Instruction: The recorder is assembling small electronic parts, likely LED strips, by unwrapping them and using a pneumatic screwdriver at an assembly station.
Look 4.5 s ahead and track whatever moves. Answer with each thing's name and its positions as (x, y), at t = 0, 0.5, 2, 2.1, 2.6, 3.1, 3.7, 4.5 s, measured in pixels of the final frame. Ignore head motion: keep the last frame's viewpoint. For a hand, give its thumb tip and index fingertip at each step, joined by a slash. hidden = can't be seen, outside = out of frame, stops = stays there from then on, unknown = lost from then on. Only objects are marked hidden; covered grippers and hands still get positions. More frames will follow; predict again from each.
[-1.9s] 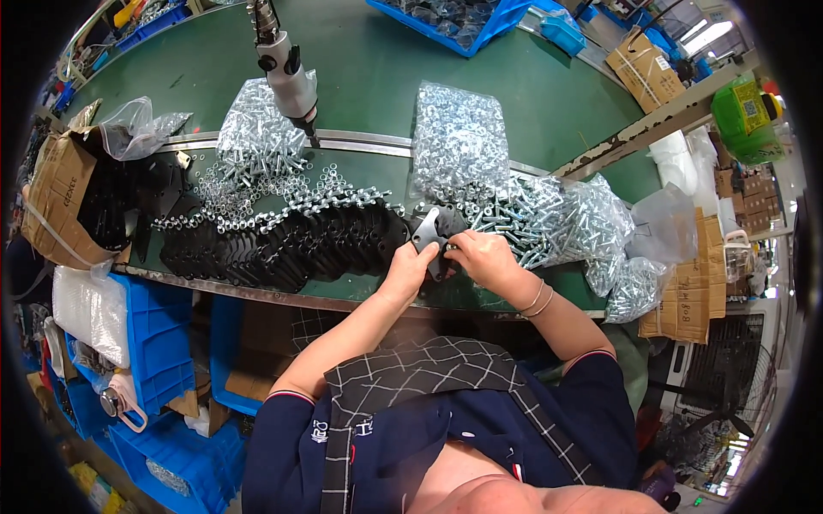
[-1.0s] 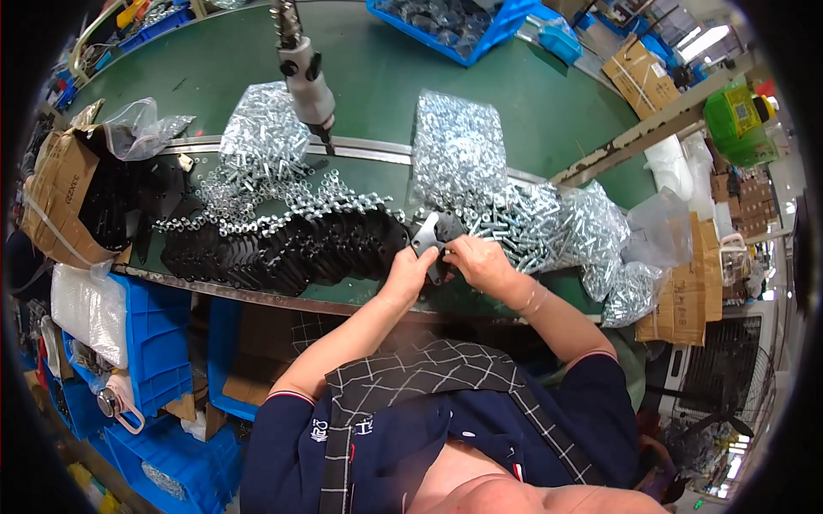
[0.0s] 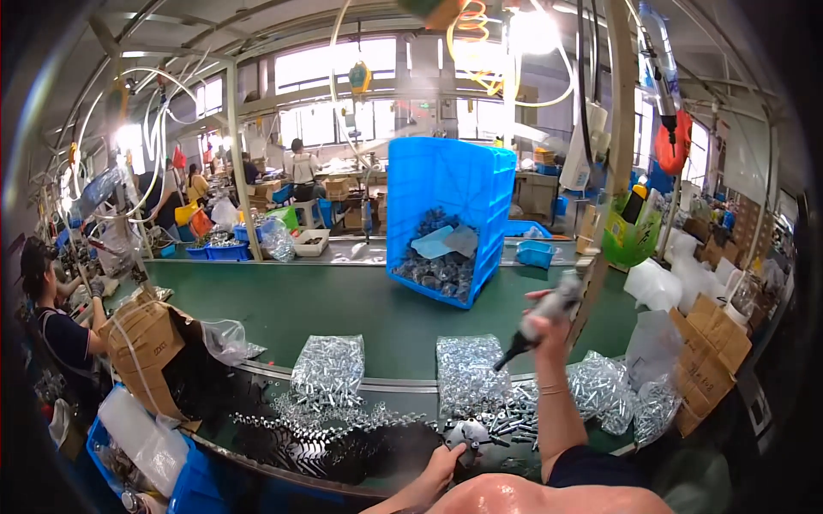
silver pneumatic screwdriver: (545, 316) (530, 355) (503, 400) (507, 399) (511, 388) (504, 371) (501, 373) (485, 347)
black metal bracket plate: (460, 441) (456, 441) (457, 442) (457, 442) (456, 446) (457, 444) (456, 447) (380, 471)
left hand: (465, 445)/(471, 446) (465, 446)/(465, 440) (465, 443)/(471, 444) (466, 443)/(472, 444) (461, 445)/(467, 445) (461, 444)/(466, 444) (460, 443)/(466, 444) (385, 470)/(394, 469)
right hand: (537, 319)/(541, 295) (512, 381)/(518, 354) (485, 416)/(492, 386) (484, 417)/(491, 388) (488, 407)/(495, 375) (488, 392)/(495, 364) (521, 356)/(499, 351) outside

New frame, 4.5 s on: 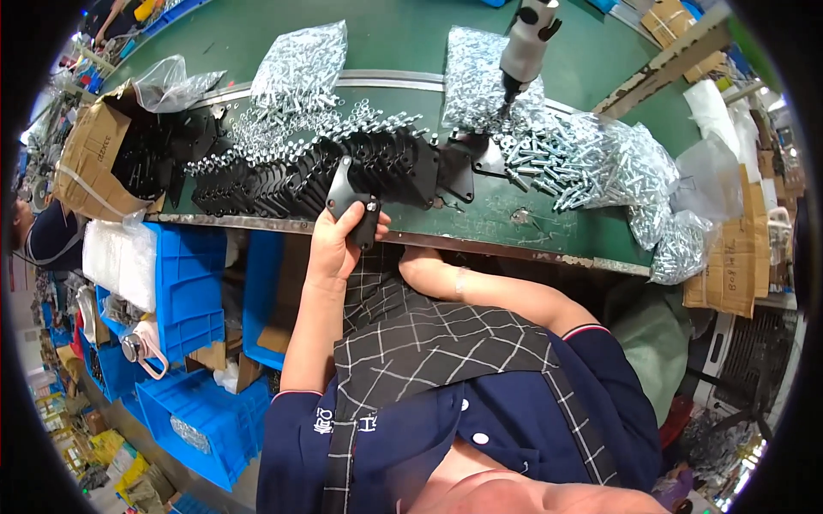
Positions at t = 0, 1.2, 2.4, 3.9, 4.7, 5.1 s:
silver pneumatic screwdriver: (529, 41) (529, 41) (529, 41) (529, 41) (525, 34) (585, 120)
black metal bracket plate: (351, 203) (377, 223) (483, 174) (476, 179) stops
left hand: (357, 202)/(370, 200) (384, 224)/(395, 226) (489, 178)/(496, 184) stops
right hand: (411, 273)/(412, 270) (400, 246)/(403, 244) (513, 188)/(512, 175) (494, 195)/(506, 186) (507, 52)/(511, 22) (547, 127)/(567, 94)

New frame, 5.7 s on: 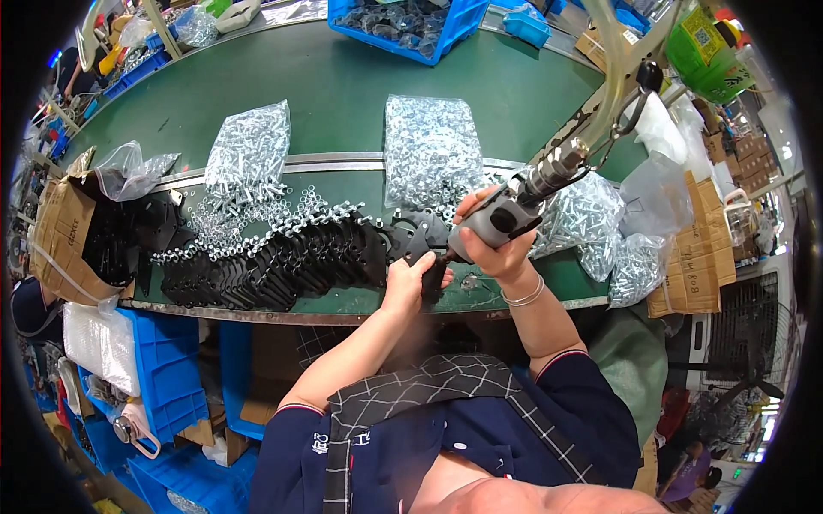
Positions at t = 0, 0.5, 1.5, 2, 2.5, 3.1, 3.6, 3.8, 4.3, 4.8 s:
silver pneumatic screwdriver: (496, 221) (510, 196) (470, 117) stops
black metal bracket plate: (426, 254) (406, 267) hidden hidden hidden hidden hidden hidden hidden hidden
black metal bracket plate: hidden hidden (407, 238) (413, 253) (405, 252) (414, 263) (409, 262) (422, 252) stops
silver bolt: hidden hidden hidden (467, 249) (429, 261) (430, 270) (425, 265) (431, 246) hidden hidden
small silver nut: hidden hidden hidden hidden hidden hidden hidden (460, 219) (436, 245) (427, 247)
left hand: (431, 253)/(440, 259) (413, 273)/(419, 274) (419, 243)/(410, 222) (419, 253)/(422, 247) (403, 253)/(417, 254) (413, 260)/(432, 269) (414, 257)/(427, 264) (422, 243)/(431, 249) stops
right hand: (463, 233)/(479, 195) (473, 211)/(488, 174) (426, 214)/(421, 214) (472, 252)/(477, 245) (438, 267)/(433, 264) (445, 262)/(440, 270) (446, 264)/(443, 265) (462, 226)/(466, 222) (449, 246)/(449, 240) (445, 256)/(447, 250)

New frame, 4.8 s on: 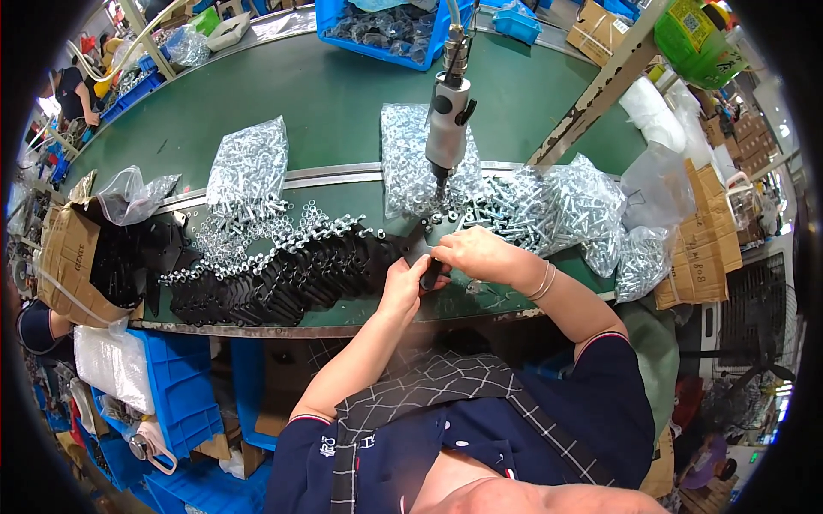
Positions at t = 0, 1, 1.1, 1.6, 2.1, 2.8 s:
silver pneumatic screwdriver: (447, 123) (447, 119) (447, 123) (476, 195) (476, 208) (468, 229)
right hand: (449, 262)/(450, 256) (420, 139)/(428, 105) (422, 145)/(430, 112) (447, 220)/(453, 181) (446, 227)/(452, 185) (482, 213)/(475, 177)

